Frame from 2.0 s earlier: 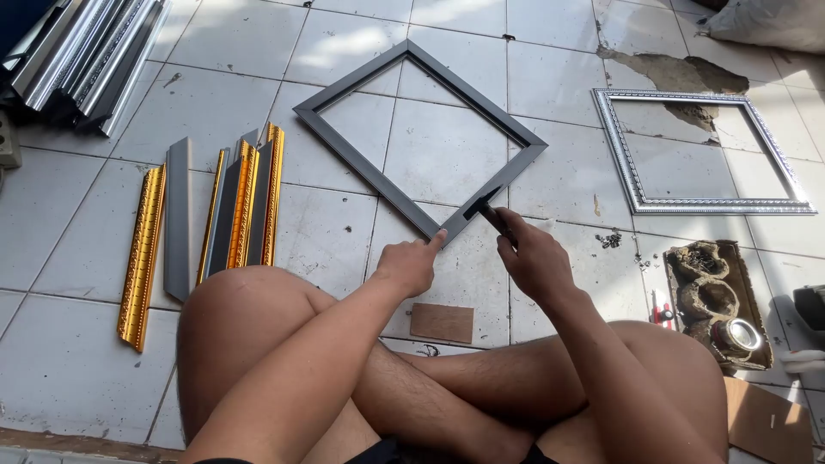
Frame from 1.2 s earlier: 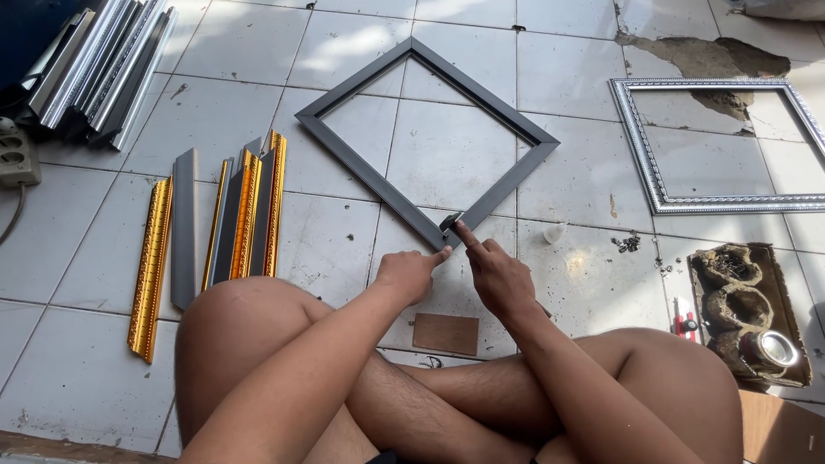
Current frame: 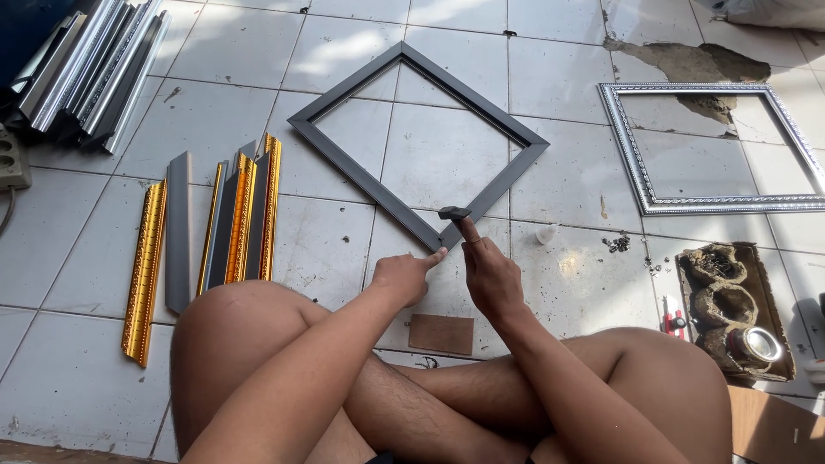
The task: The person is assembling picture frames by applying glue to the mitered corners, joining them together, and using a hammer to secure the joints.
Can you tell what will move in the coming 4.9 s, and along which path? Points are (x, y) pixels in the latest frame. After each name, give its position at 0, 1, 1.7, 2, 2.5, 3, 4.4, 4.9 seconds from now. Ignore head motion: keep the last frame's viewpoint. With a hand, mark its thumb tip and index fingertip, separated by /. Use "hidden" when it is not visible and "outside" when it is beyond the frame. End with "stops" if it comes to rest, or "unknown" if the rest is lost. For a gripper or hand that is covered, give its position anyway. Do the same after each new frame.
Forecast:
silver picture frame with dark gray back: (418, 144) (418, 144) (418, 144) (414, 139) (426, 130) (478, 158) (442, 136) (438, 134)
small hammer with wooden handle: (470, 236) (460, 255) (473, 262) (485, 295) (492, 300) stops
left hand: (422, 280)/(437, 255) (421, 281)/(435, 257) (429, 284)/(439, 255) (429, 235)/(402, 227) (437, 211)/(422, 222) (422, 219)/(411, 223) (451, 283)/(454, 241) (454, 277)/(454, 240)
right hand: (469, 247)/(463, 212) (465, 260)/(452, 230) (470, 250)/(475, 279) (455, 273)/(463, 280) (450, 222)/(458, 232) (556, 187)/(549, 193) (566, 162)/(544, 180) (636, 238)/(634, 230)

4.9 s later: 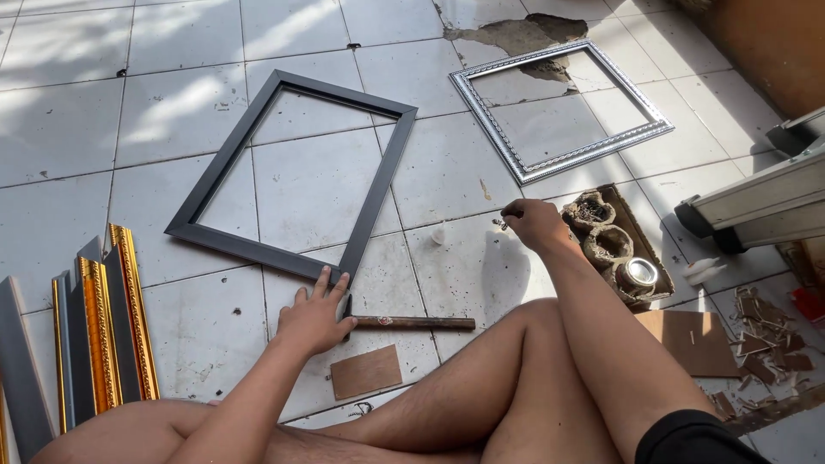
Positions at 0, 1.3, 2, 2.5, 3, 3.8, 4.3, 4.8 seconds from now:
left hand: (351, 318)/(342, 278) (348, 321)/(336, 277) (343, 307)/(322, 269) (344, 315)/(330, 277) stops
right hand: (510, 221)/(507, 214) (469, 206)/(473, 202) (339, 250)/(341, 245) (371, 261)/(366, 253) (371, 277)/(382, 273) (330, 254)/(326, 249) (331, 261)/(315, 256) (333, 264)/(315, 230)

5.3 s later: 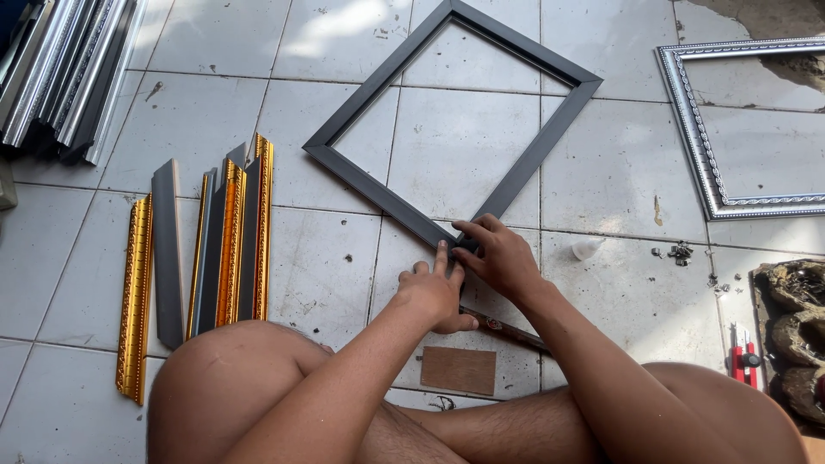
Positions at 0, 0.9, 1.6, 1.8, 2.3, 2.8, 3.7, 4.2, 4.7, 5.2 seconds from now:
small hammer with wooden handle: (507, 331) (507, 331) (507, 331) (507, 331) (514, 316) (499, 276) (485, 285) (493, 276) (496, 278) (490, 285)
left hand: (474, 319)/(456, 266) (474, 320)/(457, 264) (472, 319)/(455, 262) (470, 320)/(456, 262) (461, 301)/(443, 256) (454, 306)/(453, 261) (457, 304)/(460, 265) stops
right hand: (460, 249)/(455, 222) (465, 245)/(465, 240) (466, 246)/(464, 235) (478, 260)/(479, 251) (501, 334)/(523, 320) (506, 307)/(501, 263) (498, 311)/(482, 268) (499, 308)/(496, 261) (500, 305)/(498, 259) (496, 308)/(490, 264)

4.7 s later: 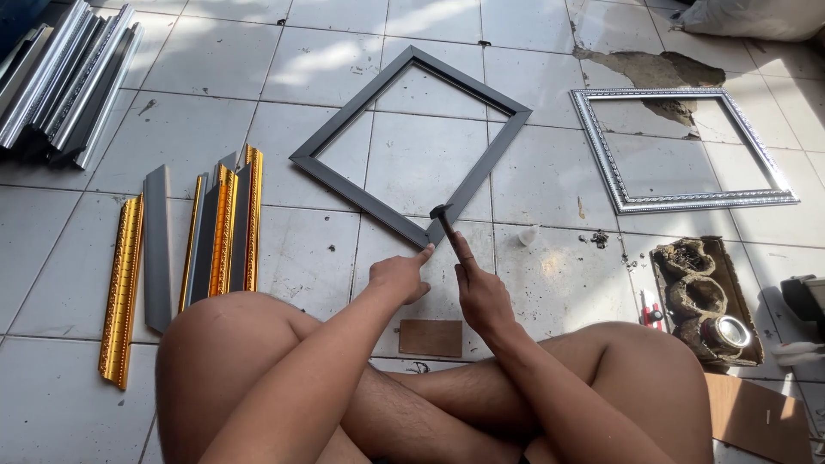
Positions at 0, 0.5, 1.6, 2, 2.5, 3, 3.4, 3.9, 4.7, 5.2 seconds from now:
silver picture frame with dark gray back: (412, 146) (412, 146) (412, 144) (406, 163) (442, 161) (407, 157) (406, 153) (430, 125) outside (536, 52)
small hammer with wooden handle: (455, 245) (451, 251) (440, 307) stops
left hand: (424, 283)/(426, 252) (425, 283)/(426, 252) (421, 241)/(418, 207) (414, 263)/(417, 239) (340, 206)/(356, 190) (428, 212)/(447, 206) (401, 203)/(412, 166) (376, 190)/(403, 188) (416, 204)/(414, 155) (472, 233)/(476, 200)
right hand: (459, 270)/(456, 233) (456, 273)/(450, 239) (452, 278)/(456, 299) (459, 257)/(455, 263) (555, 198)/(533, 198) (523, 220)/(490, 218) (490, 229)/(475, 225) (445, 235)/(436, 236) (429, 216)/(433, 207) (608, 176)/(570, 182)

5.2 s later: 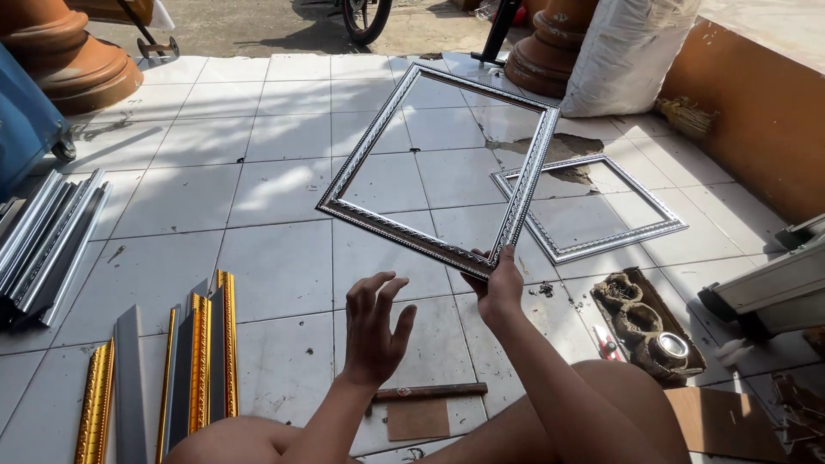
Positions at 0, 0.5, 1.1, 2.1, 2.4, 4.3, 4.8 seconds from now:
silver picture frame with dark gray back: (445, 168) (642, 179) (620, 187) (596, 209) stops
long gold molding strip: (228, 344) (228, 344) (228, 344) (228, 344) (228, 344) (228, 344) (189, 342)
ornate gold molding strip: (198, 367) (198, 367) (198, 367) (198, 367) (198, 367) (198, 367) (118, 415)
left hand: (414, 306)/(412, 280) (423, 317)/(422, 290) (419, 341)/(414, 315) (409, 314)/(400, 351) (388, 367)/(378, 338) (165, 421)/(152, 397) (179, 403)/(165, 397)
right hand: (515, 247)/(490, 256) (664, 245)/(638, 249) (613, 238)/(596, 241) (528, 286)/(526, 278) (488, 350)/(485, 338) unknown

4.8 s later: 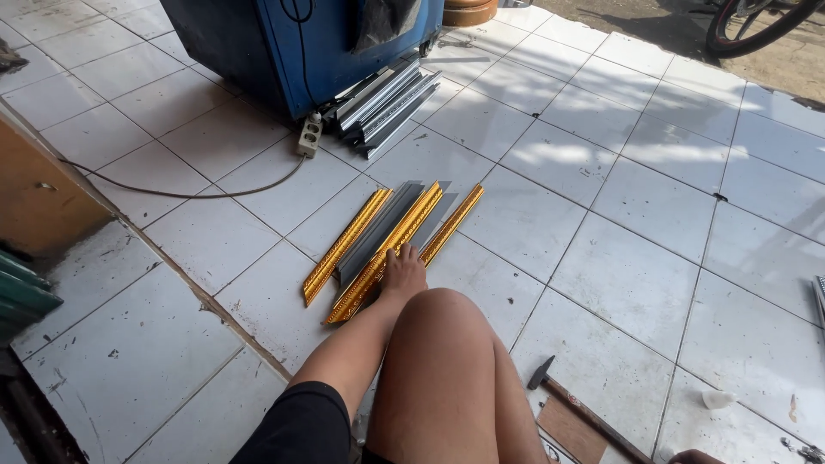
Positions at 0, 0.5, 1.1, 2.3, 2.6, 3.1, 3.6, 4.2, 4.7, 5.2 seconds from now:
long gold molding strip: (441, 236) (518, 176) (554, 259) (568, 288) (568, 288) (574, 275) (555, 282) (551, 285) stops
short gold molding strip: (346, 245) (346, 245) (346, 245) (362, 227) (542, 191) (734, 302) (706, 324) (710, 318) stops
ornate gold molding strip: (384, 254) (402, 243) stops
left hand: (422, 274)/(415, 263) (520, 206)/(522, 197) (589, 306)/(557, 291) (352, 248)/(348, 247) (525, 235)/(526, 223) (639, 337)/(652, 321) (636, 358)/(637, 337) (641, 362)/(639, 340) stops

